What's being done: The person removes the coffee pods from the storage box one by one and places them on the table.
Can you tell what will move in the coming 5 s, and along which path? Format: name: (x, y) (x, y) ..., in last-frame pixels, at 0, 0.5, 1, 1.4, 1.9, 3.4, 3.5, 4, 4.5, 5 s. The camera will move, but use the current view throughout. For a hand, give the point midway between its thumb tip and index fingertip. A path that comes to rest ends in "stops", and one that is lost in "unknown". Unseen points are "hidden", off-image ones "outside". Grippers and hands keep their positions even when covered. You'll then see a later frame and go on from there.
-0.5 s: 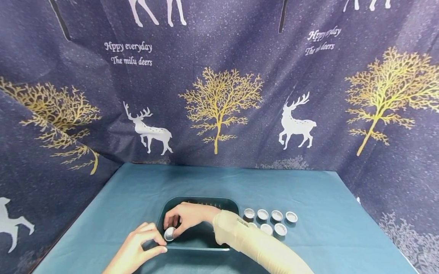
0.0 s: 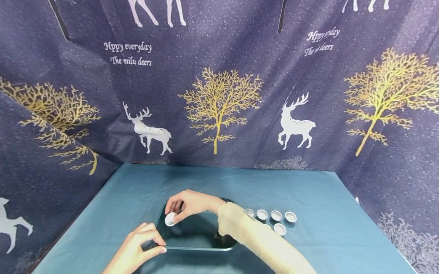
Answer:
small white coffee pod: (171, 219) (178, 205) (186, 201) (198, 202) (211, 201) (266, 209) (268, 210) (281, 214) (291, 217) (295, 225)
right hand: (168, 219) (175, 205) (181, 203) (194, 205) (208, 203) (265, 211) (268, 212) (281, 215) (289, 218) (295, 227)

